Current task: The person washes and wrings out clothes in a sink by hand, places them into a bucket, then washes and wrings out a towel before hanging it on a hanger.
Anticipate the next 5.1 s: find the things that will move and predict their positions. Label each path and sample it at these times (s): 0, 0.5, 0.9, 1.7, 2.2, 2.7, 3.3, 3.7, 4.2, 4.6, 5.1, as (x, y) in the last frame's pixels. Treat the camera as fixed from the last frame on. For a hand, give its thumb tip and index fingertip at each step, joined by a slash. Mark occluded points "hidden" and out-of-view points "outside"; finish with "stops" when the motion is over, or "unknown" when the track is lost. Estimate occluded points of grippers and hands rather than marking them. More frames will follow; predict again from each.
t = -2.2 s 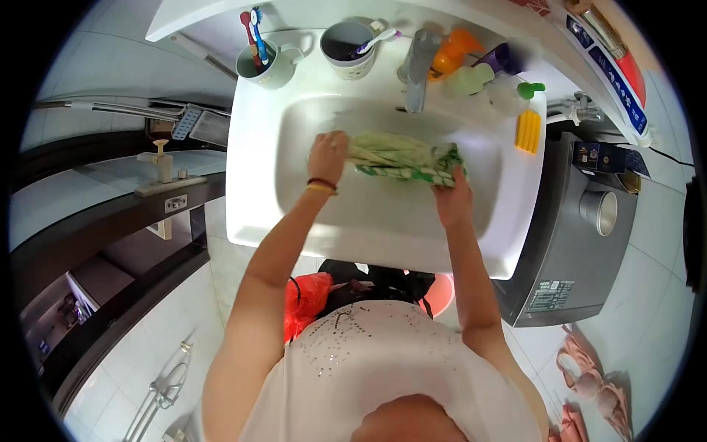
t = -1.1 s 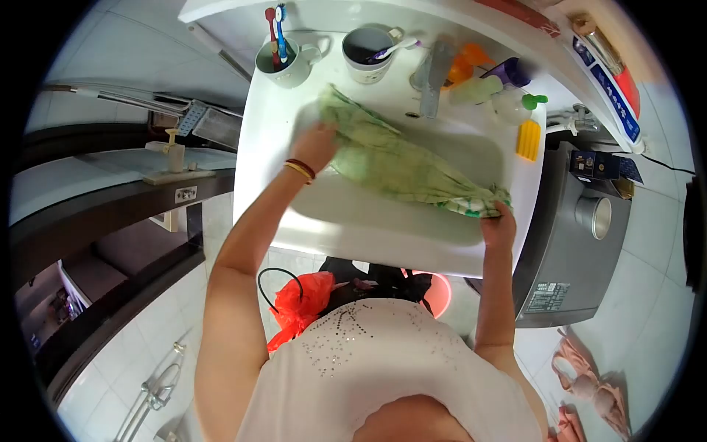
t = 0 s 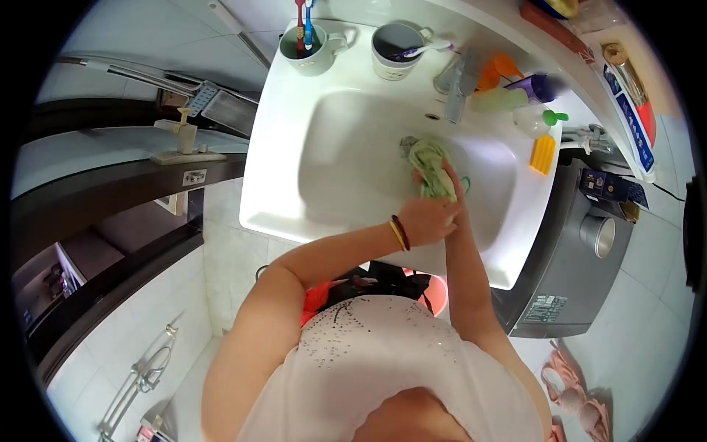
light green towel: (431, 169) (413, 172) (421, 169) (405, 188) (421, 193) (431, 181) (418, 174) (423, 170) (379, 155) (411, 175) (403, 177)
left hand: (455, 226)/(451, 214) (385, 175)/(385, 161) (429, 181)/(433, 167) (428, 181)/(421, 159) (460, 233)/(459, 222) (429, 158)/(421, 137) (463, 220)/(469, 201) (415, 167)/(412, 149) (362, 127)/(375, 126) (394, 189)/(395, 126) (408, 181)/(402, 136)
right hand: (446, 161)/(423, 158) (410, 172)/(416, 160) (438, 173)/(417, 174) (431, 184)/(428, 173) (452, 179)/(434, 173) (477, 183)/(486, 177) (468, 170)/(454, 168) (449, 170)/(443, 162) (376, 193)/(380, 171) (422, 177)/(422, 160) (453, 171)/(446, 167)

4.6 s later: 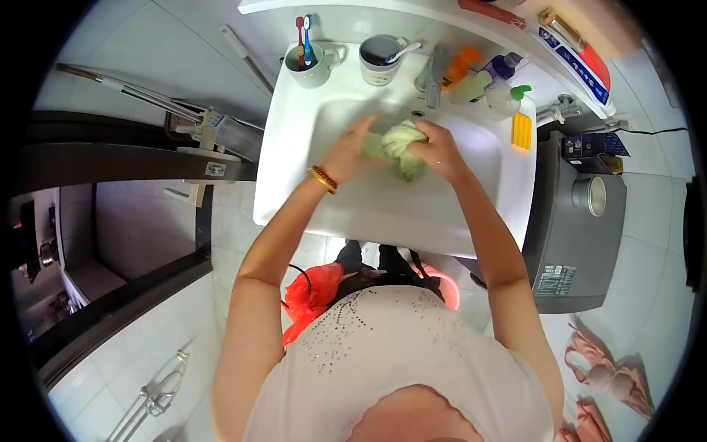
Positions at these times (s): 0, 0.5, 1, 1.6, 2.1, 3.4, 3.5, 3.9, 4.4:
light green towel: (403, 147) (396, 142) (338, 159) (358, 136) (411, 175) (396, 159) (401, 158) (397, 150) (400, 119)
left hand: (391, 160)/(385, 108) (400, 143)/(391, 111) (353, 163)/(344, 137) (377, 140)/(370, 111) (358, 158)/(364, 155) (397, 133)/(401, 131) (407, 139)/(412, 134) (398, 133)/(401, 130) (426, 135)/(420, 145)
right hand: (412, 145)/(410, 134) (433, 126)/(429, 129) (414, 164)/(405, 152) (425, 156)/(412, 170) (422, 156)/(398, 147) (432, 165)/(414, 178) (423, 174)/(401, 193) (442, 144)/(441, 134) (376, 202)/(388, 197)

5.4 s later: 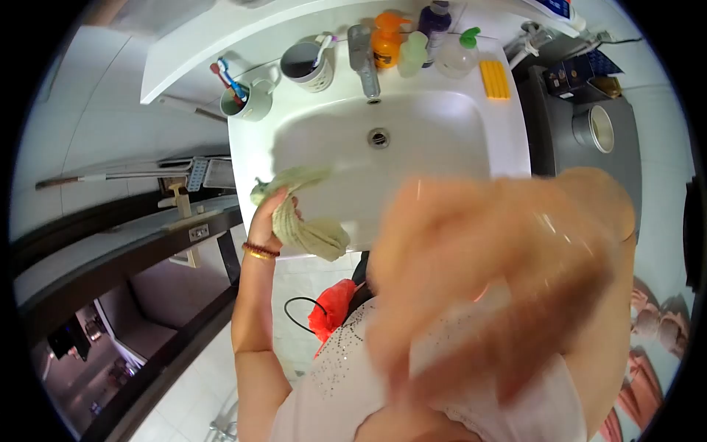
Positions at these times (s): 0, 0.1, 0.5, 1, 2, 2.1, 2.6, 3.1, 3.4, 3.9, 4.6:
light green towel: (296, 221) (288, 218) (291, 219) (280, 218) (271, 218) (270, 221) (271, 218) (278, 231) (281, 233) (279, 235) (300, 225)
chrome faucet handle: (359, 42) (359, 42) (359, 42) (359, 42) (359, 42) (359, 42) (354, 42) (352, 39) (352, 39) (352, 39) (344, 40)
left hand: (281, 191)/(288, 186) (273, 195)/(279, 191) (266, 200)/(275, 197) (257, 195)/(268, 195) (248, 202)/(260, 198) (248, 202)/(260, 199) (253, 198)/(261, 193) (254, 206)/(261, 199) (255, 208)/(264, 201) (256, 211)/(264, 204) (269, 195)/(279, 187)
right hand: (448, 294)/(405, 263) (443, 294)/(404, 265) (406, 173)/(400, 161) (398, 164)/(401, 159) (412, 153)/(410, 144) (416, 141)/(417, 133) (365, 64)/(357, 65) (383, 82)/(381, 82) (358, 90)/(361, 92) (362, 105)/(367, 106) (369, 87)/(362, 70)

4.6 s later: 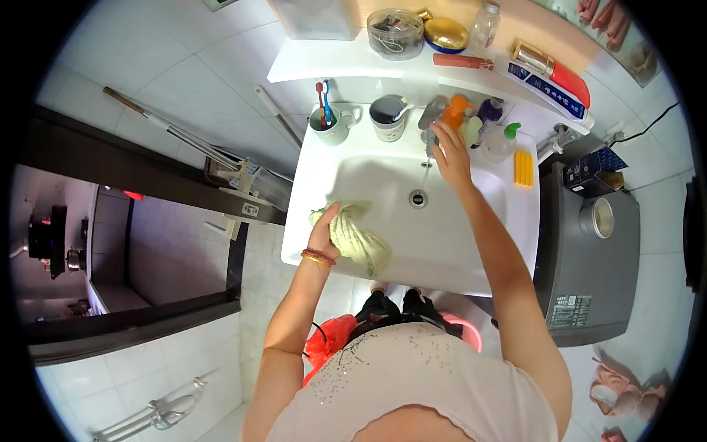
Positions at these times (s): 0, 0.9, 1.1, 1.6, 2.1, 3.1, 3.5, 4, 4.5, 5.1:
light green towel: (352, 235) (440, 241) (445, 228) (429, 225) (441, 243) (407, 248) (439, 245) (473, 228) (413, 247) (416, 213)
left hand: (339, 201)/(348, 199) (423, 222)/(417, 219) (372, 195)/(390, 193) (425, 179)/(422, 159) (425, 208)/(429, 206) (416, 187)/(409, 196) (423, 206)/(427, 210) (376, 143)/(399, 179) (425, 185)/(418, 183) (448, 272)/(471, 245)
right hand: (440, 152)/(440, 138) (429, 210)/(415, 217) (446, 201)/(424, 202) (416, 212)/(401, 214) (406, 229)/(401, 235) (391, 220)/(400, 209) (409, 228)/(408, 235) (458, 208)/(451, 227) (395, 215)/(398, 212) (413, 206)/(413, 215)

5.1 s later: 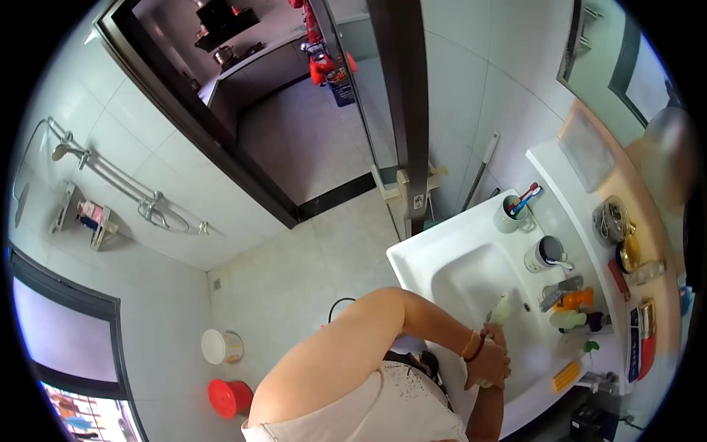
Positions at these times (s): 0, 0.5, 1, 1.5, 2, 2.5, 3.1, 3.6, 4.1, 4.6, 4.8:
light green towel: (494, 326) (543, 346) (453, 364) (442, 350) (442, 357) (259, 293) (176, 332) (154, 340) (163, 354) (180, 406) (184, 420)
left hand: (469, 382)/(499, 382) (534, 306)/(532, 308) (538, 350)/(530, 349) (510, 362)/(506, 359) (472, 335)/(477, 332) (255, 291)/(255, 281) (164, 320)/(163, 312) (145, 323)/(146, 321) (159, 349)/(158, 350) (175, 412)/(176, 414) (179, 421)/(180, 424)
right hand: (494, 320)/(488, 324) (546, 335)/(549, 336) (469, 344)/(472, 342) (452, 335)/(451, 334) (463, 345)/(471, 340) (348, 289)/(345, 290) (200, 289)/(201, 287) (214, 254)/(216, 254) (178, 343)/(171, 342) (182, 400)/(180, 405) (187, 418)/(185, 426)

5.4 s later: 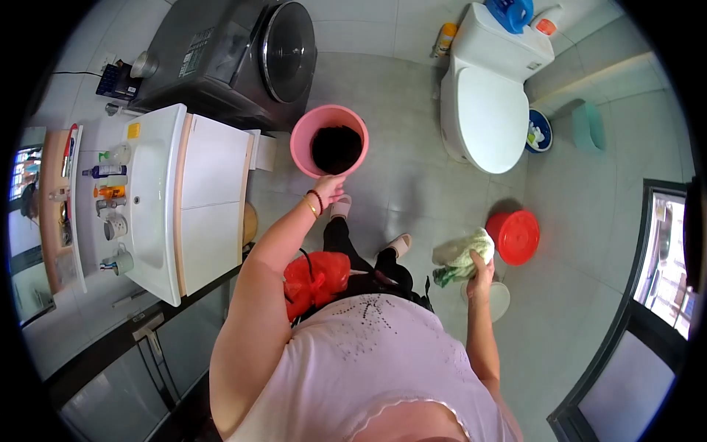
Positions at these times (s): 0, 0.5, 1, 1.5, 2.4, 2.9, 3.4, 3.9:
light green towel: (464, 256) (367, 176) (367, 176) (397, 185) (544, 340) (570, 312) (605, 281) (630, 293)
pink plastic bucket: (329, 143) (329, 143) (337, 139) (354, 135) (539, 270) (563, 255) (565, 254) (592, 263)
left hand: (343, 175)/(340, 177) (301, 167)/(298, 175) (312, 163)/(315, 168) (331, 163)/(332, 165) (523, 247)/(520, 242) (546, 232)/(544, 230) (562, 226)/(558, 214) (631, 286)/(623, 293)
right hand: (474, 252)/(480, 241) (378, 183)/(382, 176) (368, 197)/(374, 189) (396, 194)/(399, 190) (536, 349)/(542, 342) (566, 320)/(564, 318) (606, 295)/(602, 293) (633, 301)/(635, 301)

